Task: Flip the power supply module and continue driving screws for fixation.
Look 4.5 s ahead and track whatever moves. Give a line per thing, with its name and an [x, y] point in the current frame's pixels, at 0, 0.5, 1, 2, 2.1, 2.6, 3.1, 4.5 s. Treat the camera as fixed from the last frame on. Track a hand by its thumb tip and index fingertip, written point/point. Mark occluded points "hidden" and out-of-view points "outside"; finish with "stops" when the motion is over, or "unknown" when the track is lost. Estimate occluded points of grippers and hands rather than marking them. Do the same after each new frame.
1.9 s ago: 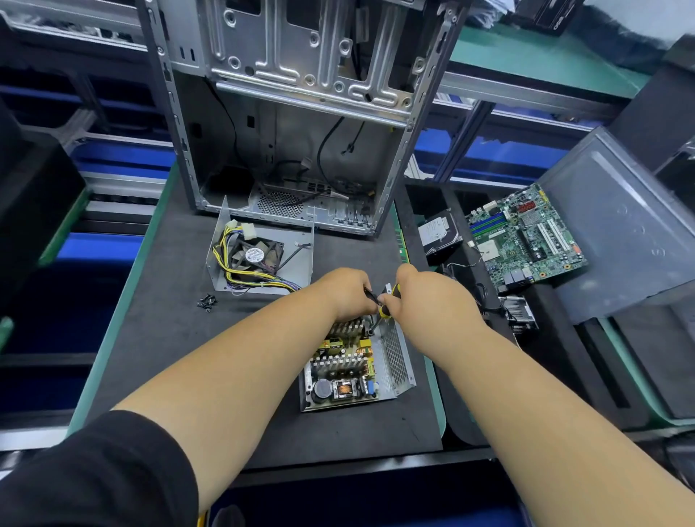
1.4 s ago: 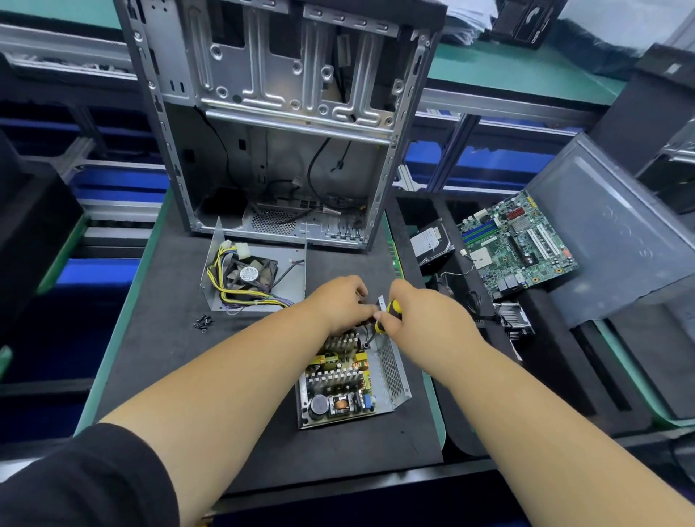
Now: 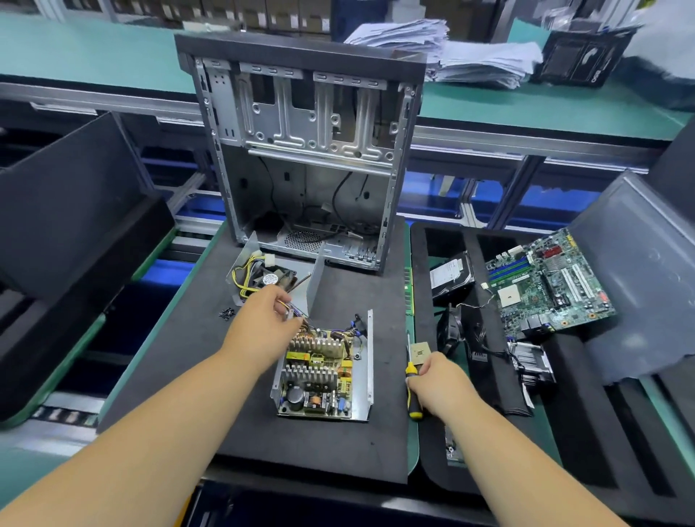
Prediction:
open power supply module with cables: [324, 369] [324, 369] [324, 369] [318, 391] [313, 387] [321, 379] [327, 382] [310, 362]
left hand: [297, 317]/[291, 303] [236, 311]/[227, 306] [204, 319]/[197, 313] [273, 354]/[307, 332] [277, 338]/[317, 324] [299, 320]/[297, 311] [279, 360]/[261, 381] [263, 342]/[265, 321]
right hand: [415, 377]/[423, 373] [310, 276]/[310, 279] [255, 300]/[255, 295] [298, 303]/[307, 302] [312, 309]/[313, 308] [329, 329]/[348, 323] [346, 325]/[354, 317] [346, 325]/[344, 322]

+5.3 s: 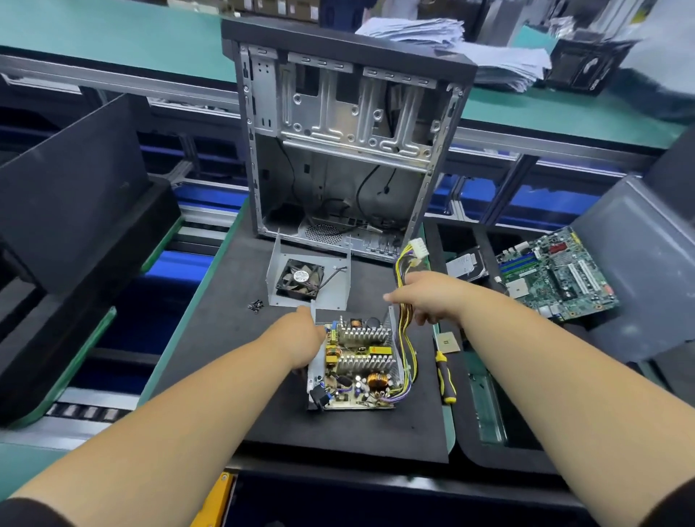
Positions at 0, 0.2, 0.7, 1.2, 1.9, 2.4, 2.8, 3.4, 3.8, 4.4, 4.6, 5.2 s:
yellow and black screwdriver: [444, 373] [444, 373] [444, 373] [444, 373] [444, 377] [449, 326] [342, 246] [275, 247] [273, 247] [268, 211] [270, 207] [332, 251]
open power supply module with cables: [358, 364] [376, 355] [374, 353] [376, 351] [368, 354] stops
small black screw: hidden hidden hidden hidden hidden hidden hidden hidden hidden [232, 227] [237, 226] [283, 263]
left hand: [314, 326]/[303, 322] [333, 322]/[319, 317] [340, 335]/[325, 302] [344, 328]/[327, 295] [350, 305]/[346, 280] [303, 307]/[308, 293] [241, 285]/[244, 277] [235, 305]/[240, 300] [247, 306]/[247, 305] [223, 235]/[229, 231] [231, 229]/[237, 226] [275, 262]/[284, 259]
right hand: [387, 297]/[402, 301] [403, 311]/[418, 304] [376, 278]/[381, 284] [393, 263]/[398, 264] [423, 352]/[456, 359] [450, 313]/[464, 327] [344, 246]/[343, 249] [279, 247]/[281, 246] [277, 246]/[280, 243] [276, 204]/[276, 209] [277, 199]/[278, 204] [338, 246]/[345, 245]

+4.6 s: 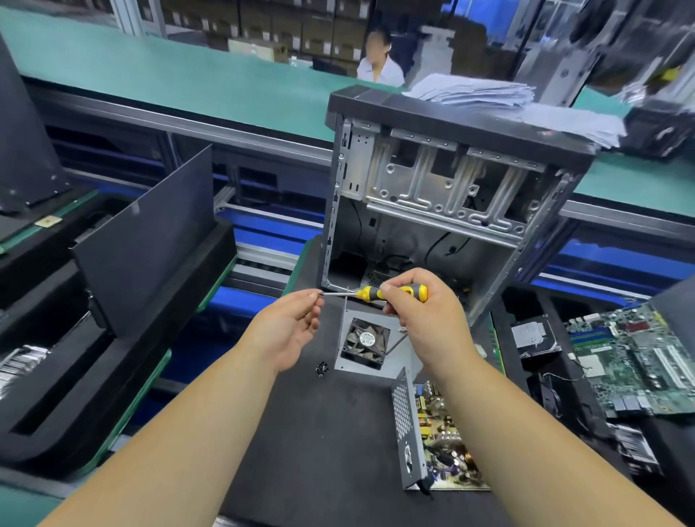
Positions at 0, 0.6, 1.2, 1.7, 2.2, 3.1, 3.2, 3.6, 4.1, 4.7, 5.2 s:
yellow and black screwdriver: [378, 293] [470, 370] outside outside outside [580, 517] [579, 514] [568, 507] [561, 488] [555, 498] [549, 506]
open power supply module with cables: [432, 437] [432, 437] [432, 437] [432, 437] [454, 439] [449, 436] stops
small black screw: [321, 293] [372, 342] [491, 446] [531, 493] [535, 517] hidden hidden hidden hidden hidden hidden
left hand: [315, 296]/[320, 293] [364, 341]/[374, 339] [479, 449]/[496, 449] [481, 459]/[490, 435] [495, 484]/[479, 429] [490, 469]/[472, 425] stops
right hand: [384, 284]/[384, 290] [453, 346]/[460, 344] [630, 469]/[632, 483] [643, 497]/[647, 512] [598, 502]/[613, 519] [537, 485]/[555, 488] [536, 485]/[555, 488] [528, 484]/[537, 476] [513, 453]/[544, 465] [514, 457]/[540, 461] [516, 455]/[549, 465]

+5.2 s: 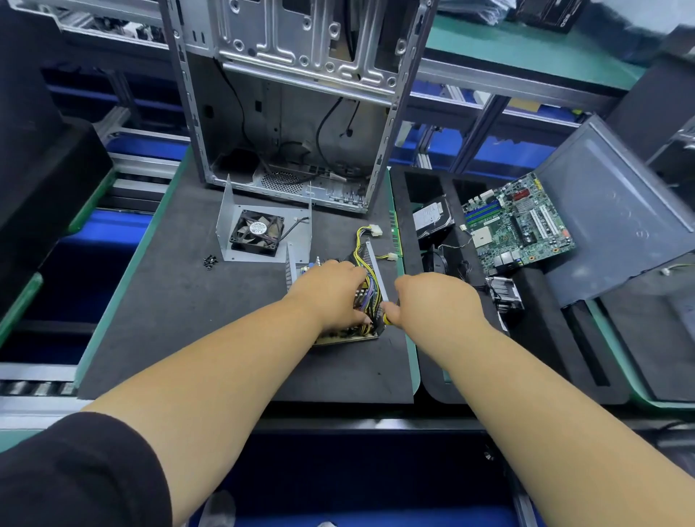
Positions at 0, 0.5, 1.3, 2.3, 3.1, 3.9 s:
right hand: [383, 297]/[408, 298] [381, 288]/[392, 281] [385, 296]/[400, 293] [378, 291]/[397, 292] [386, 297]/[394, 286] [378, 284]/[400, 290]

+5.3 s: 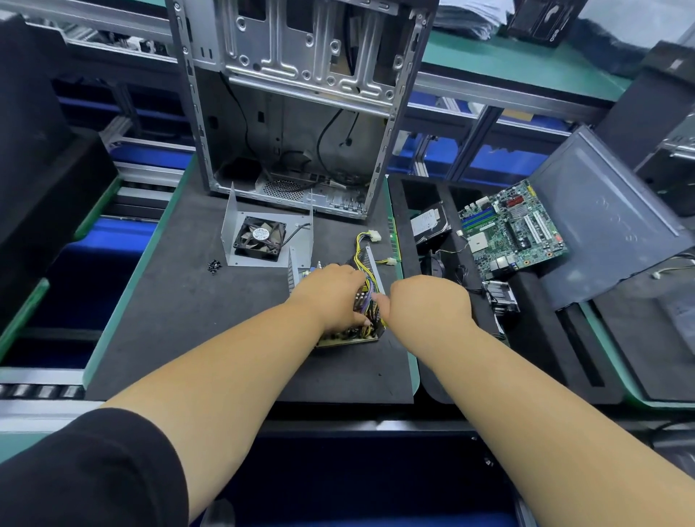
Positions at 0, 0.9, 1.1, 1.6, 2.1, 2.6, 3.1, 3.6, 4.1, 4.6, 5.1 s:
yellow and black screwdriver: hidden [383, 315] [383, 316] [408, 281] [320, 245] [245, 214] [228, 207] [225, 209] [224, 205] [218, 179] [213, 178]
open power supply module with cables: [350, 309] [349, 309] [349, 309] [331, 313] stops
left hand: [370, 321]/[356, 293] [369, 321]/[355, 290] [370, 321]/[355, 290] [347, 281]/[342, 257] [219, 265]/[221, 256] [187, 262]/[189, 252] [202, 264]/[208, 257] [209, 271]/[212, 260] [197, 254]/[198, 254] [181, 223]/[186, 215] [188, 219]/[194, 211]
right hand: [379, 289]/[399, 303] [384, 296]/[395, 283] [382, 296]/[396, 284] [397, 279]/[409, 273] [328, 242]/[324, 242] [251, 211]/[249, 210] [232, 205]/[230, 205] [226, 207]/[225, 208] [228, 203]/[226, 202] [234, 174]/[225, 172] [229, 173]/[219, 170]

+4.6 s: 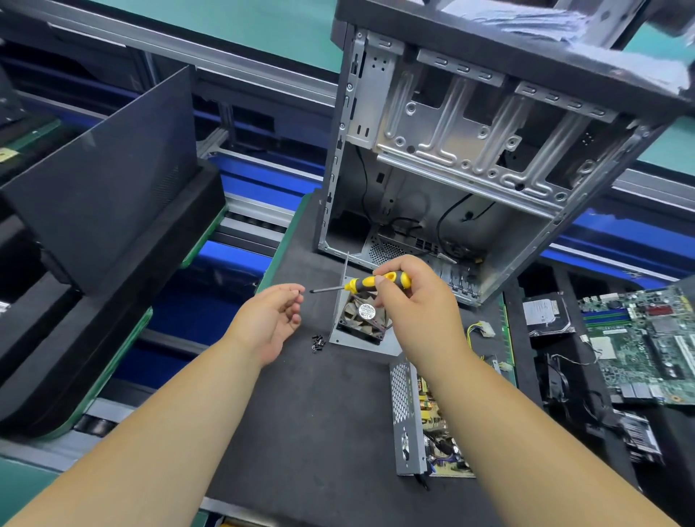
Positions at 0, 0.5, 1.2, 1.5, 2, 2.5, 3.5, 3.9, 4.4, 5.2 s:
yellow and black screwdriver: [365, 284] [361, 284] [476, 381] [615, 480] outside outside [493, 492] [473, 485] [460, 483] [465, 479]
open power supply module with cables: [426, 428] [426, 428] [426, 428] [426, 428] [426, 428] [442, 413] [438, 414] stops
small black screw: [303, 291] [312, 290] [380, 348] [466, 423] [500, 518] outside [450, 522] hidden hidden hidden
left hand: [295, 294]/[302, 288] [304, 295]/[313, 288] [372, 354]/[378, 346] [457, 429]/[466, 423] outside/[521, 494] [423, 469]/[406, 408] [420, 478]/[409, 404] [424, 481]/[412, 403] [428, 484]/[409, 404] [431, 480]/[408, 401]
right hand: [382, 279]/[376, 279] [377, 279]/[372, 278] [499, 384]/[496, 378] [644, 464]/[651, 478] outside [609, 522]/outside [498, 482]/[502, 484] [476, 474]/[474, 459] [452, 460]/[484, 464] [460, 456]/[473, 444]

